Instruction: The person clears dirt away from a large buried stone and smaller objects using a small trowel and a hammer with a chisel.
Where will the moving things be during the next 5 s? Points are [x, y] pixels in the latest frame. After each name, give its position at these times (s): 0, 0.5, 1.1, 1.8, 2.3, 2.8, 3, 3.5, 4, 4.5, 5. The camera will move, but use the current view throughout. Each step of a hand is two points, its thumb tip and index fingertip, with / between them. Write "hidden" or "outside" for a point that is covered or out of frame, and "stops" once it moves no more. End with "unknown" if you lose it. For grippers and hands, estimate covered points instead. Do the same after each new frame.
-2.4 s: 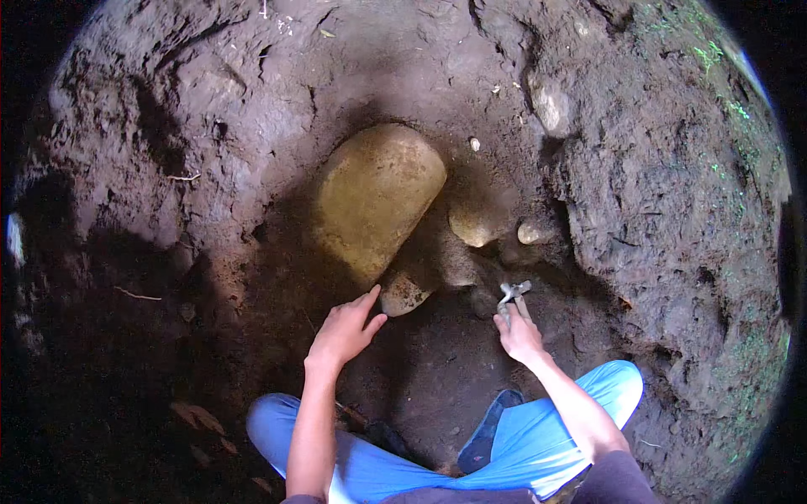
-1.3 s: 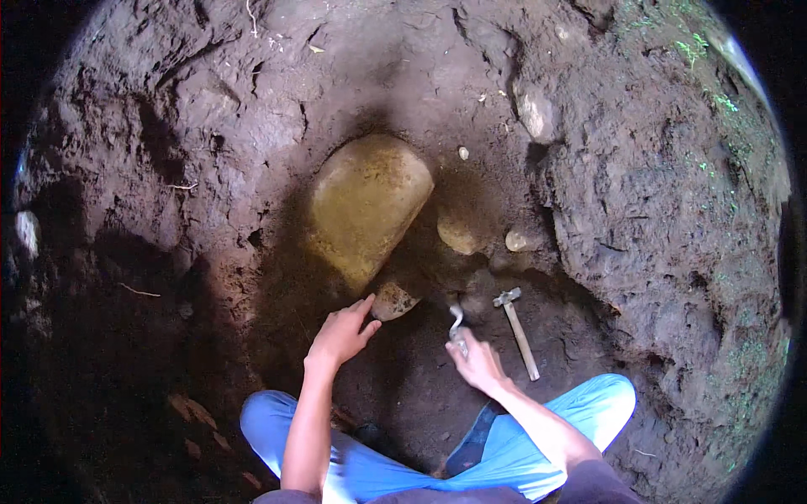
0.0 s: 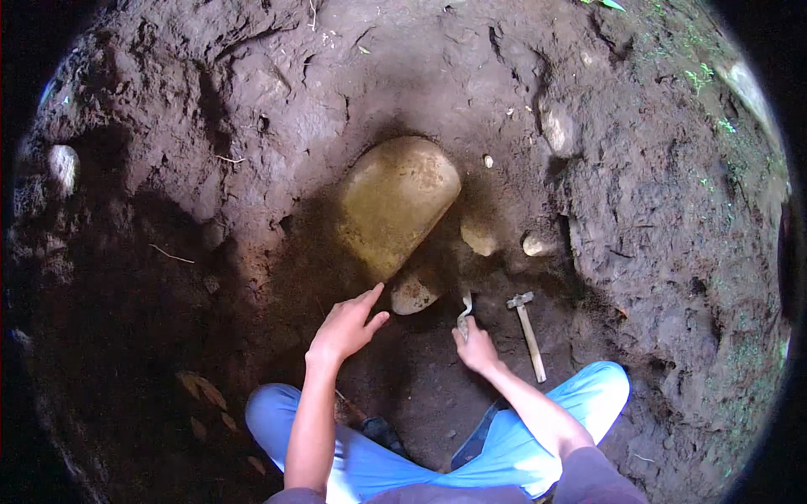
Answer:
small metal trowel with bent neck: [468, 304] [458, 302] [439, 295] [394, 333] [425, 298] [422, 309] [400, 333] [493, 314] [490, 319] [496, 309] [494, 314]
right hand: [455, 330]/[465, 323] [442, 331]/[453, 324] [443, 332]/[446, 308] [429, 354]/[417, 331] [444, 330]/[440, 303] [442, 339]/[434, 313] [420, 366]/[413, 339] [476, 341]/[486, 328] [476, 345]/[485, 336] [486, 333]/[494, 329] [481, 339]/[487, 330]

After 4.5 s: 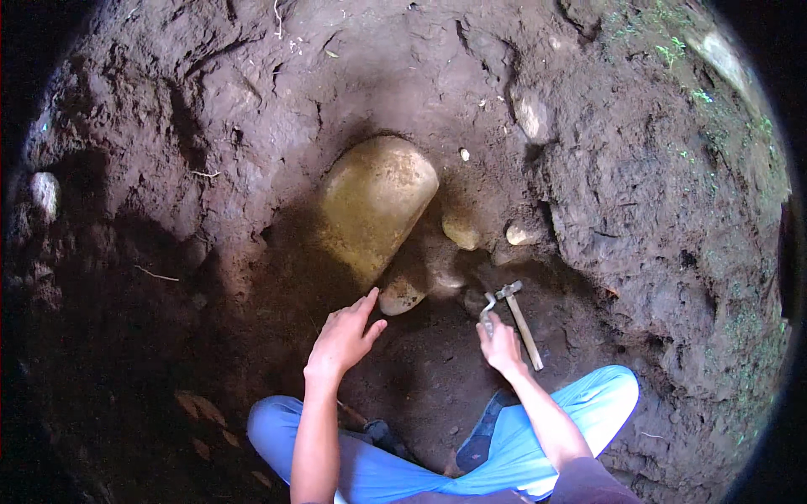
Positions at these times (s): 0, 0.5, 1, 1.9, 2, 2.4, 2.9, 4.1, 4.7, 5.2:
small metal trowel with bent neck: [489, 300] [488, 305] [498, 304] [495, 303] [506, 297] [472, 306] [503, 294] [452, 296] stops
left hand: [385, 322]/[373, 286] [396, 322]/[385, 286] [390, 322]/[379, 289] [400, 320]/[391, 289] unknown
right hand: [481, 325]/[489, 320] [477, 332]/[483, 321] [493, 344]/[502, 321] [482, 331]/[490, 321] [491, 324]/[499, 315] [462, 340]/[466, 327] [491, 322]/[496, 314] [455, 329]/[459, 316] [454, 326]/[461, 319] [448, 325]/[453, 311]

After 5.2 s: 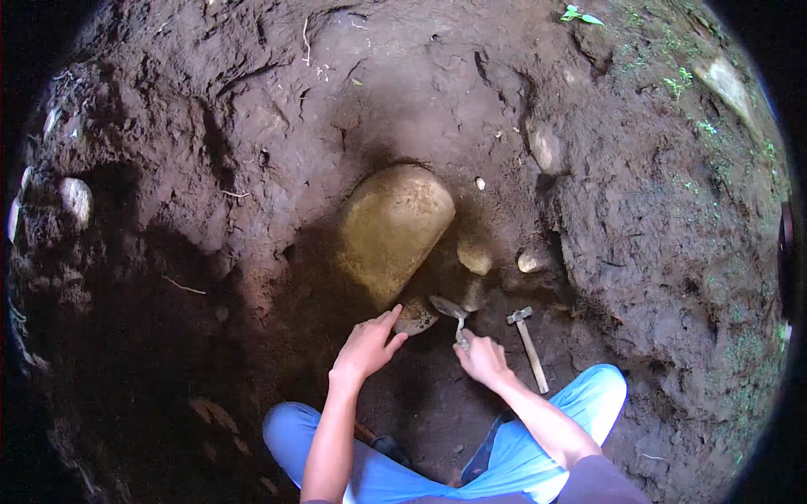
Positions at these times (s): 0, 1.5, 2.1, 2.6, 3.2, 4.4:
small metal trowel with bent neck: [460, 319] [472, 342] [478, 359] [475, 360] [462, 372] [462, 372]
ball-peen hammer with wooden handle: [530, 348] [530, 348] [530, 348] [530, 348] [535, 345] [436, 375]
thin chisel with orange-brown handle: [362, 431] [362, 431] [362, 431] hidden hidden [352, 408]
left hand: [404, 333]/[396, 304] [395, 338]/[387, 308] [404, 335]/[395, 306] [407, 334]/[399, 305] [427, 331]/[421, 300] [342, 397]/[323, 391]
right hand: [459, 347]/[464, 333] [463, 362]/[468, 355] [466, 377]/[475, 370] [466, 373]/[474, 369] [519, 347]/[535, 328] [427, 372]/[422, 356]

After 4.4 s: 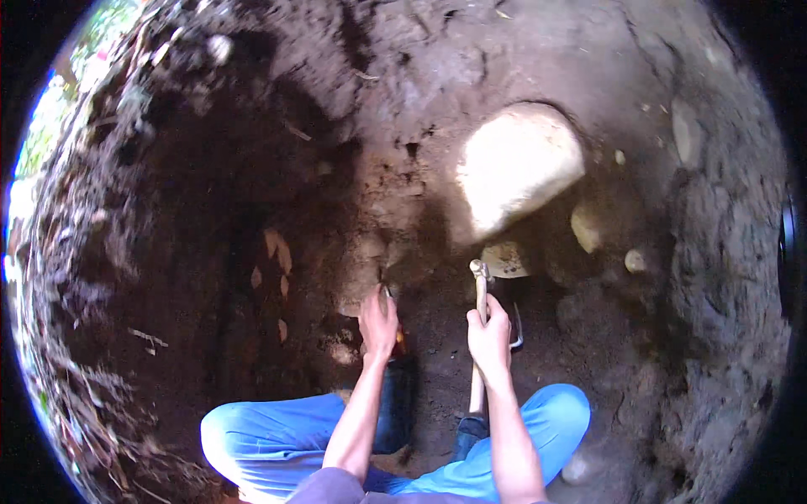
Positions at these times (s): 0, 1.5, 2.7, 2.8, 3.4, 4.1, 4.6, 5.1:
ball-peen hammer with wooden handle: [480, 321] [569, 311] [611, 243] [612, 247] [579, 270] [520, 312] [522, 309] [527, 328]
thin chisel with orange-brown handle: [392, 312] [501, 270] [510, 240] [510, 235] [514, 239] [520, 267] [522, 264] [527, 268]
left hand: [391, 300]/[378, 287] [483, 287]/[494, 273] [523, 240]/[520, 238] [525, 236]/[521, 231] [523, 253]/[528, 241] [508, 283]/[525, 266] stops
right hand: [473, 312]/[479, 297] [567, 290]/[582, 279] [606, 261]/[621, 234] [606, 265]/[619, 239] [572, 291]/[581, 263] [515, 326]/[527, 302] [511, 327]/[521, 307] [516, 323]/[525, 305]

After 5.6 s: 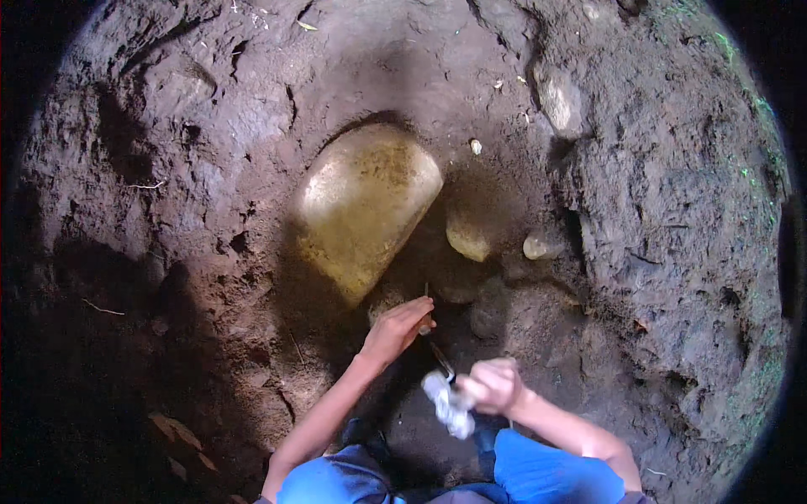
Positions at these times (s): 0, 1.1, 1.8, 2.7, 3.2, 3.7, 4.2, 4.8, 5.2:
ball-peen hammer with wooden handle: [472, 392] [467, 395] [457, 368] [492, 372] [486, 374] [484, 375] [466, 375] [464, 366] [464, 408]
thin chisel with orange-brown handle: [425, 311] [427, 311] [422, 312] [404, 278] [414, 315] [423, 312] stops
left hand: [427, 326]/[430, 307] [425, 326]/[431, 305] [425, 329]/[429, 310] [406, 288]/[408, 276] [418, 333]/[420, 319] [426, 329]/[430, 313] [428, 334]/[433, 318] [427, 338]/[435, 325] [425, 328]/[429, 311]
right hand: [454, 380]/[449, 360] [446, 385]/[452, 368] [450, 382]/[451, 362] [477, 377]/[483, 359] [469, 381]/[475, 361] [468, 382]/[475, 362] [456, 397]/[461, 373] [452, 383]/[461, 365] [449, 413]/[454, 389]

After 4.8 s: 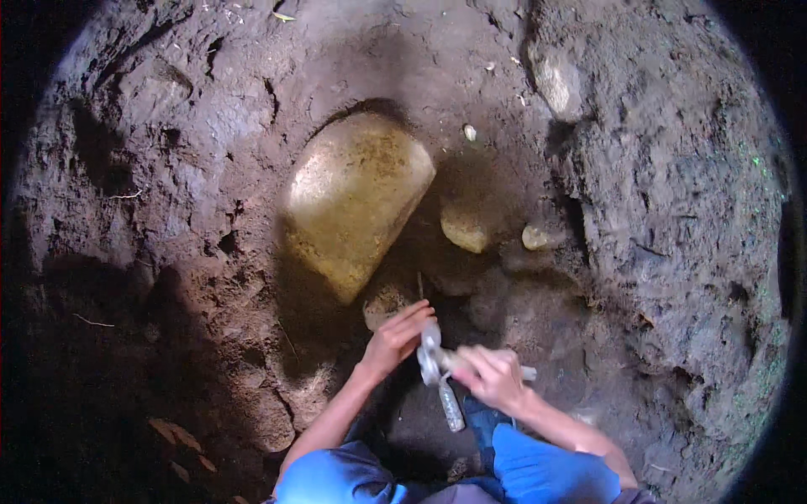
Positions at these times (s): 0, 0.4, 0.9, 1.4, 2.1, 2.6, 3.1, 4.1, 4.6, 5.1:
ball-peen hammer with wooden handle: [463, 364] [463, 408] [453, 373] [458, 361] [477, 363] [491, 360] [475, 366] [479, 386] [477, 376] [510, 351]
thin chisel with orange-brown handle: [424, 306] [420, 304] [420, 305] [414, 301] [397, 284] [412, 303] [418, 304] [435, 317] [432, 313] [403, 295]
left hand: [426, 333]/[433, 319] [423, 323]/[426, 306] [423, 323]/[428, 306] [419, 319]/[420, 299] [404, 294]/[400, 282] [417, 318]/[418, 308] [419, 322]/[424, 307] [438, 337]/[445, 320] [439, 331]/[444, 314] [410, 302]/[404, 290]
right hand: [450, 382]/[461, 362] [447, 413]/[453, 388] [438, 390]/[453, 371] [442, 382]/[463, 372] [453, 377]/[471, 363] [472, 369]/[484, 358] [455, 379]/[470, 364] [461, 398]/[478, 384] [464, 392]/[481, 379] [495, 356]/[505, 353]

